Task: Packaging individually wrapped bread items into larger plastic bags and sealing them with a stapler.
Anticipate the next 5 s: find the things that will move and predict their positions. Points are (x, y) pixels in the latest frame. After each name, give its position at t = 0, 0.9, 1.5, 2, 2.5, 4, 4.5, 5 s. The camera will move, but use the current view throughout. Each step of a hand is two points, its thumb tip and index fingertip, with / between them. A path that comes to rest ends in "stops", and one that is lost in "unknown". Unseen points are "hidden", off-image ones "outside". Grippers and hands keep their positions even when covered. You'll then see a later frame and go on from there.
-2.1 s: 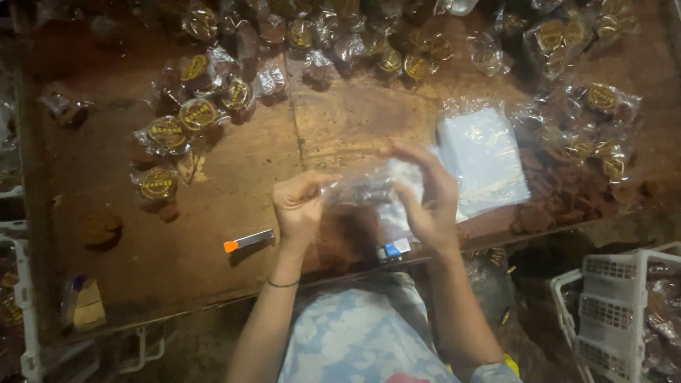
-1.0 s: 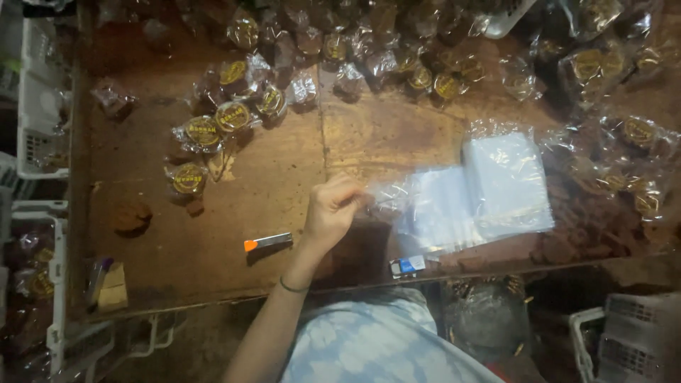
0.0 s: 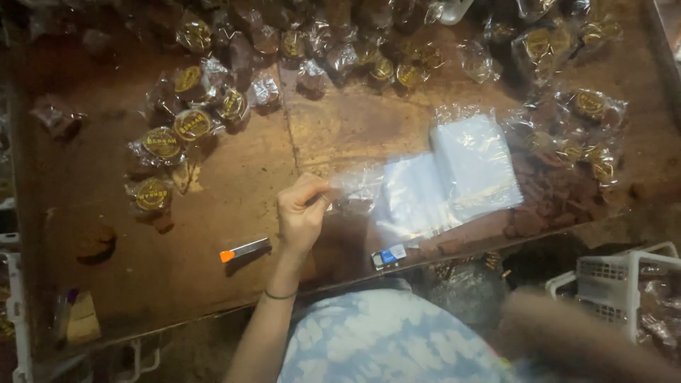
clear plastic bag filled with breads: (349, 207) (341, 210) (339, 227) (341, 233) (331, 223) (304, 232) (313, 218) hidden
metal stapler with orange tips: (245, 251) (245, 251) (245, 251) (245, 251) (251, 249) (273, 216) (252, 215) (234, 252)
left hand: (335, 186)/(339, 198) (347, 186)/(331, 182) (337, 205)/(336, 207) (333, 220)/(324, 221) (256, 265)/(243, 246) (274, 196)/(276, 200) (241, 186)/(257, 207) (220, 225)/(237, 244)
right hand: (350, 238)/(367, 209) (346, 192)/(346, 202) (341, 212)/(347, 216) (332, 233)/(342, 215) (340, 208)/(344, 214) (293, 226)/(301, 227) (327, 250)/(331, 203) outside

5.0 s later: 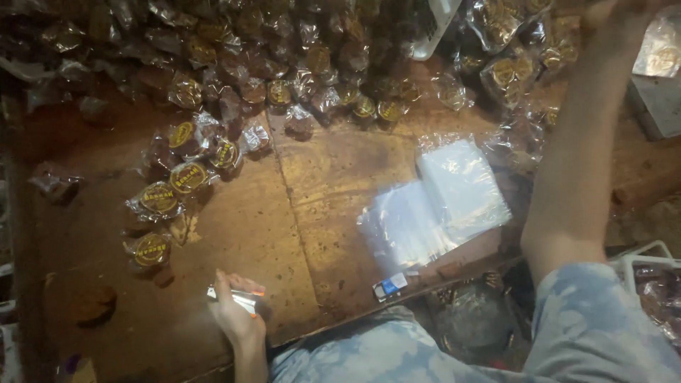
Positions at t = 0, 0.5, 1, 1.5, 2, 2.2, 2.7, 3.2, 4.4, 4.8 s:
metal stapler with orange tips: (234, 299) (221, 270) (230, 267) (225, 272) (218, 268) (228, 281) stops
large clear plastic bag: hidden hidden hidden hidden (520, 175) (351, 218) (339, 191) (342, 194) (338, 211) (341, 214)
wrapped round bread with yellow label: (149, 250) (149, 250) (149, 250) (149, 250) (149, 250) (149, 250) (149, 250) (138, 251) (141, 219) (141, 219)
wrapped round bread with yellow label: (159, 199) (159, 199) (159, 199) (159, 199) (159, 199) (159, 199) (159, 199) (159, 199) (311, 256) (311, 236)
left hand: (218, 274)/(236, 291) (234, 257)/(226, 278) (238, 260)/(221, 276) (232, 259)/(224, 270) (220, 254)/(226, 265) (308, 243)/(307, 227) (318, 229)/(317, 234) (159, 248)/(144, 244) (323, 265)/(279, 219) (308, 227)/(289, 233)
right hand: (646, 0)/outside (382, 236)/(402, 208) (387, 237)/(401, 237) (391, 236)/(395, 236) (451, 192)/(442, 190) (358, 226)/(350, 212) (335, 249)/(333, 245) (325, 255)/(336, 257) (313, 249)/(314, 242) (335, 235)/(335, 228)

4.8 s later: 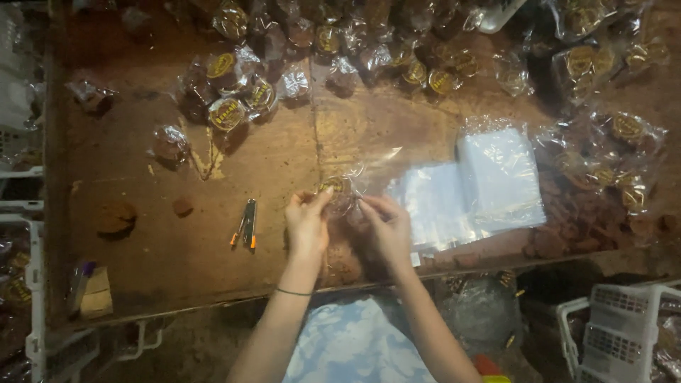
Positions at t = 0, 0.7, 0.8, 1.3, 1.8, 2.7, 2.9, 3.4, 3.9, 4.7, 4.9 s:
large clear plastic bag: (372, 179) (387, 155) (386, 149) (364, 146) (365, 152) (356, 157) (359, 154) (366, 142) (364, 143) (335, 142) (347, 147)
wrapped round bread with yellow label: (169, 146) (169, 146) (169, 146) (169, 146) (169, 146) (152, 137) (158, 142) (315, 207) (339, 186) (339, 167) (338, 160)
wrapped round bread with yellow label: (336, 196) (348, 178) (349, 172) (347, 168) (350, 157) stops
left hand: (335, 186)/(315, 189) (339, 166)/(317, 171) (334, 158)/(316, 171) (341, 183)/(318, 162) (338, 166)/(354, 139) (184, 141)/(162, 109) (189, 149)/(174, 130) (327, 223)/(310, 189) (347, 194)/(311, 182) (366, 173)/(316, 152) (366, 170)/(315, 160)
right hand: (362, 200)/(363, 192) (370, 205)/(371, 184) (362, 212)/(361, 190) (356, 204)/(382, 183) (373, 220)/(375, 206) (363, 222)/(360, 212) (358, 217)/(361, 197) (357, 195)/(356, 189) (346, 210)/(342, 202) (377, 194)/(380, 199) (357, 218)/(363, 226)

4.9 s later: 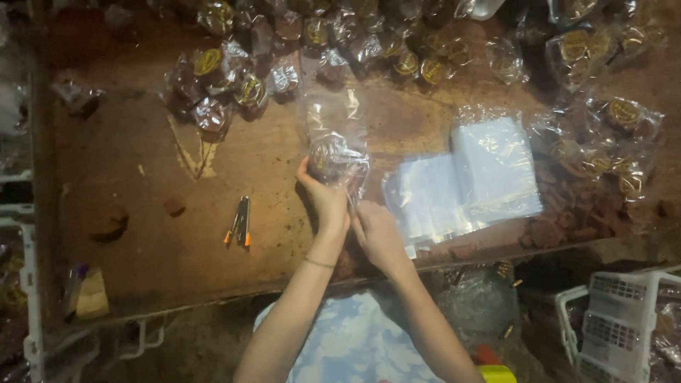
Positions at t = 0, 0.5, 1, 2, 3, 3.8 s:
large clear plastic bag: (337, 144) (342, 149) (351, 156) (350, 161) stops
wrapped round bread with yellow label: (328, 157) (332, 155) (342, 117) stops
wrapped round bread in shiny film: (284, 80) (284, 80) (284, 80) (284, 80) (297, 91) (342, 209)
left hand: (357, 166)/(304, 157) (349, 207)/(357, 197) (365, 151)/(375, 128) (274, 101)/(270, 97) (311, 96)/(278, 81) (347, 221)/(361, 207)
right hand: (349, 215)/(356, 223) (362, 214)/(366, 227) (363, 233)/(367, 243) (350, 231)/(355, 242) (352, 222)/(354, 190) (352, 203)/(344, 194)

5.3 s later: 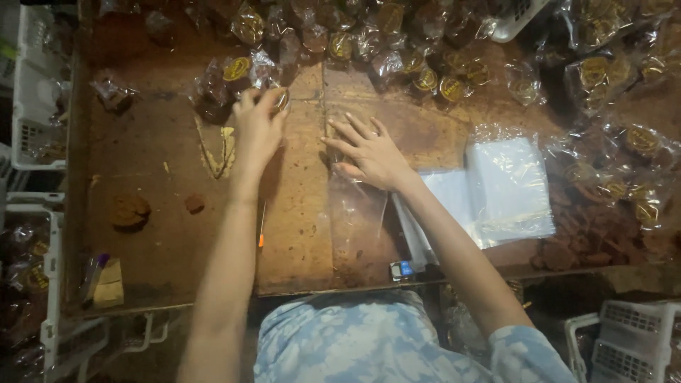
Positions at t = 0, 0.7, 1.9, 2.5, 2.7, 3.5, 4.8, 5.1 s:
wrapped round bread with yellow label: (275, 101) (262, 129) (338, 208) hidden hidden hidden hidden hidden
wrapped round bread with yellow label: (236, 69) (236, 69) (236, 69) (236, 69) (236, 69) (236, 69) (236, 69) (229, 88)
wrapped dark brown bread: (211, 94) (211, 94) (211, 94) (211, 94) (211, 94) (205, 94) (200, 111) (200, 111)
small wrapped bread with yellow label: (264, 70) (264, 70) (264, 70) (264, 70) (264, 70) (264, 70) (253, 103) (258, 105)
left hand: (287, 114)/(285, 92) (295, 164)/(283, 132) (362, 201)/(342, 189) (350, 205)/(344, 184) (357, 200)/(350, 190) (171, 74)/(164, 64) (267, 118)/(263, 87) (238, 84)/(222, 87)
right hand: (334, 167)/(325, 140) (370, 169)/(353, 135) (351, 247)/(352, 251) (356, 188)/(358, 189) (330, 169)/(330, 142) (327, 174)/(329, 141) (363, 178)/(351, 167) (371, 222)/(361, 210)

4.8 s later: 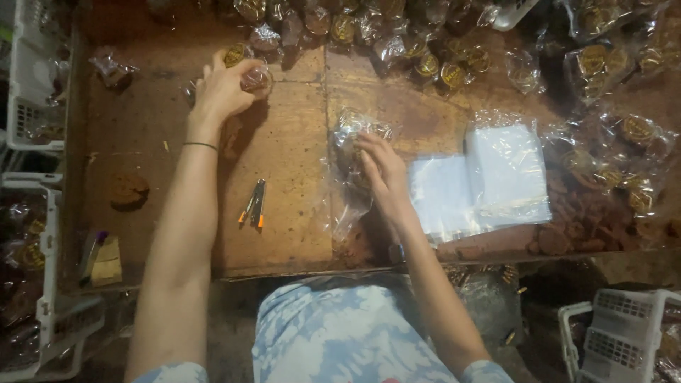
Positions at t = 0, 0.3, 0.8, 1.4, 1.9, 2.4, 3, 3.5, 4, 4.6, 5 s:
large clear plastic bag: (354, 170) (357, 169) (358, 165) (356, 157) (352, 158) (347, 153) (343, 153) (343, 149) (340, 148) (341, 157) (340, 167)
wrapped round bread with yellow label: (234, 56) (231, 59) (315, 228) (329, 193) hidden hidden hidden hidden hidden hidden hidden
left hand: (268, 95)/(264, 64) (239, 60)/(223, 61) (320, 255)/(310, 211) (321, 185)/(310, 184) (317, 189)/(312, 193) (314, 202)/(306, 215) (316, 217)/(315, 224) (318, 215)/(314, 226) (319, 217)/(314, 231) (313, 207)/(305, 205) (336, 200)/(295, 125)
right hand: (363, 153)/(352, 144) (370, 196)/(361, 185) (343, 208)/(342, 202) (331, 218)/(328, 200) (326, 208)/(315, 164) (336, 201)/(318, 153) (336, 182)/(308, 154) (323, 170)/(313, 156) (322, 166)/(315, 156) (361, 205)/(363, 157) (370, 155)/(364, 158)

